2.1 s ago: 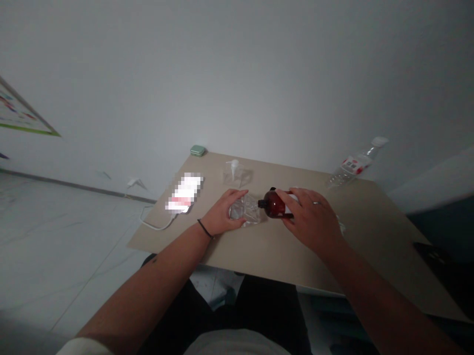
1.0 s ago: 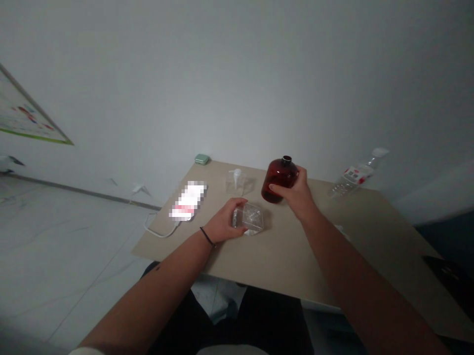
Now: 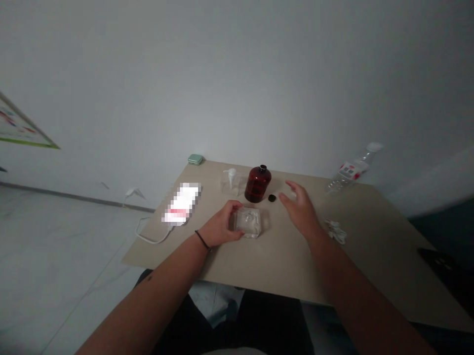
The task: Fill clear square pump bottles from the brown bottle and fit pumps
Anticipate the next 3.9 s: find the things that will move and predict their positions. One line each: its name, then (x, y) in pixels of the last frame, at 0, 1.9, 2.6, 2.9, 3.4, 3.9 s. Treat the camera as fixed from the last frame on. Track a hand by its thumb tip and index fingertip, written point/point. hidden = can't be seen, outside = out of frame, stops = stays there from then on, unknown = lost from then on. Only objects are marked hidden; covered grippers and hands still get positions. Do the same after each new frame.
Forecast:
crumpled white tissue: (335, 232) hidden (244, 232) (270, 222) (312, 234) (312, 234)

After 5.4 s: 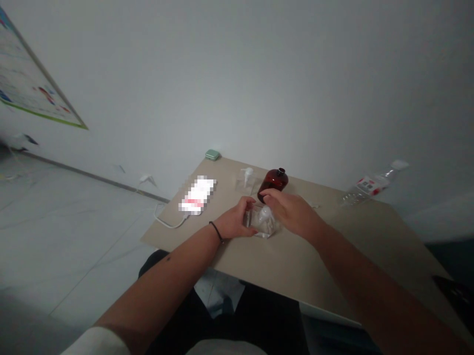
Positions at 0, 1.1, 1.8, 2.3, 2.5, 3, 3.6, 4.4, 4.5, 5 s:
clear square bottle: (262, 220) (264, 220) (262, 220) (263, 220) (263, 219) (265, 221) (262, 230) (268, 255) (272, 262) (279, 262)
white pump head: (265, 212) (265, 215) (267, 212) (267, 212) (267, 213) (266, 213) (260, 218) (261, 230) (263, 234) (274, 231)
crumpled white tissue: (326, 243) (326, 243) (326, 243) (326, 243) (326, 243) (312, 233) (288, 233) (300, 260) (302, 263) (316, 292)
left hand: (257, 234)/(255, 203) (258, 237)/(255, 202) (258, 235)/(256, 202) (259, 235)/(256, 204) (258, 234)/(256, 203) (274, 240)/(255, 198) (269, 244)/(250, 204) (270, 279)/(255, 227) (275, 285)/(260, 239) (271, 270)/(257, 221)
right hand: (262, 201)/(259, 196) (293, 210)/(282, 207) (265, 213)/(263, 206) (263, 213)/(261, 206) (274, 220)/(275, 204) (310, 239)/(300, 233) (283, 225)/(277, 218) (308, 255)/(269, 227) (312, 254)/(270, 228) (334, 283)/(293, 235)

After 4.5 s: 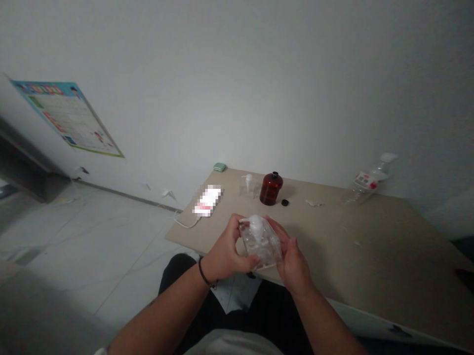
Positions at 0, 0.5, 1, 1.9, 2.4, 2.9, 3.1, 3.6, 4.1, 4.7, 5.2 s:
clear square bottle: (261, 244) (263, 240) (254, 247) (257, 240) (254, 237) (257, 239) (252, 231) (251, 228) (253, 230) (303, 210) (301, 205)
white pump head: (255, 224) (261, 219) (256, 221) (253, 224) (250, 226) (256, 230) (255, 222) (252, 221) (256, 222) (310, 198) (308, 194)
crumpled white tissue: (279, 239) (281, 252) (274, 243) hidden hidden (286, 234) (322, 222) (330, 228) (337, 233) stops
left hand: (262, 259)/(251, 227) (251, 240)/(248, 213) (253, 253)/(254, 220) (267, 255)/(247, 221) (267, 250)/(243, 221) (265, 254)/(246, 222) (258, 245)/(244, 217) (259, 241)/(247, 218) (260, 246)/(253, 215) (258, 246)/(251, 211) (258, 246)/(251, 211)
right hand: (291, 235)/(262, 220) (304, 252)/(277, 222) (296, 235)/(264, 219) (284, 236)/(270, 217) (278, 235)/(254, 234) (299, 229)/(287, 224) (324, 224)/(318, 216) (313, 226)/(311, 216) (251, 228)/(251, 228) (308, 198)/(307, 199) (306, 195)/(305, 195)

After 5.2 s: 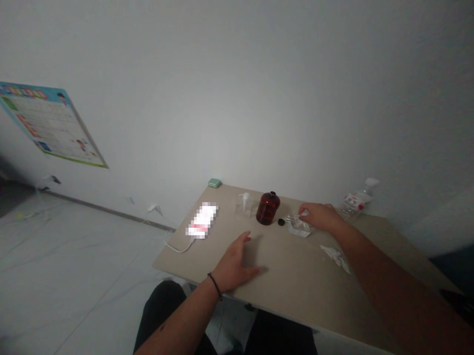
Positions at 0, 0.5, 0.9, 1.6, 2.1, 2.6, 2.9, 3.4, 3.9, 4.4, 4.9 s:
clear square bottle: (244, 205) (244, 205) (244, 205) (244, 205) (244, 205) (243, 205) (249, 232) (252, 263) stops
white pump head: (245, 197) (245, 197) (245, 197) (245, 197) (245, 197) (244, 198) (251, 225) (263, 255) stops
left hand: (258, 273)/(249, 233) (257, 272)/(249, 233) (257, 272)/(249, 233) (258, 271)/(250, 233) (254, 232)/(239, 209) (251, 211)/(236, 199) (250, 244)/(241, 219) (252, 278)/(251, 248) stops
right hand: (302, 216)/(301, 215) (300, 214)/(297, 214) (296, 212)/(293, 206) (266, 205)/(274, 184) (279, 216)/(274, 209) (269, 237)/(263, 239) (262, 235)/(259, 228) (252, 254)/(256, 257) (255, 257)/(253, 248) (254, 259)/(252, 239) (253, 258)/(252, 244)

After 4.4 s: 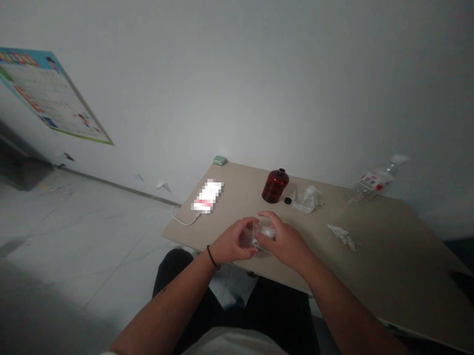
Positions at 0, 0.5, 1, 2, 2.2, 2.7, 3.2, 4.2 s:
white pump head: (267, 232) (268, 232) (271, 229) (289, 229) (291, 231) (298, 234) (312, 229) (324, 207)
right hand: (259, 234)/(258, 215) (258, 233)/(258, 221) (264, 230)/(262, 220) (285, 232)/(282, 230) (285, 232)/(286, 233) (298, 229)/(298, 232) (316, 225)/(314, 228) (336, 212)/(339, 207)

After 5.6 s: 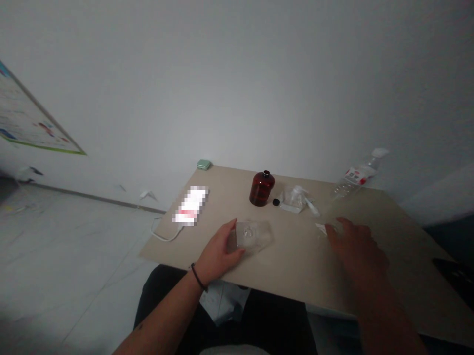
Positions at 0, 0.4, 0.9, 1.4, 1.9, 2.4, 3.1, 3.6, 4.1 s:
brown bottle: (261, 188) (261, 188) (261, 188) (261, 189) (270, 194) (270, 234) (271, 231) (272, 234) (270, 236)
clear square bottle: (247, 238) (247, 237) (248, 237) (248, 235) (244, 232) (245, 218) (239, 212) stops
crumpled white tissue: (322, 228) (297, 209) (324, 230) (337, 239) (337, 239) (337, 239) (317, 229) (291, 220) (264, 225)
left hand: (242, 251)/(238, 221) (241, 249)/(236, 219) (239, 248)/(235, 218) (239, 245)/(233, 216) (242, 243)/(235, 213) (246, 224)/(240, 201) (278, 254)/(265, 220) (278, 256)/(267, 221) (279, 256)/(269, 226)
right hand: (324, 225)/(332, 222) (295, 210)/(293, 207) (316, 227)/(314, 224) (259, 186)/(275, 166) (263, 194)/(284, 162) (263, 242)/(277, 200) (313, 226)/(310, 230) (285, 216)/(282, 211) (265, 225)/(258, 228)

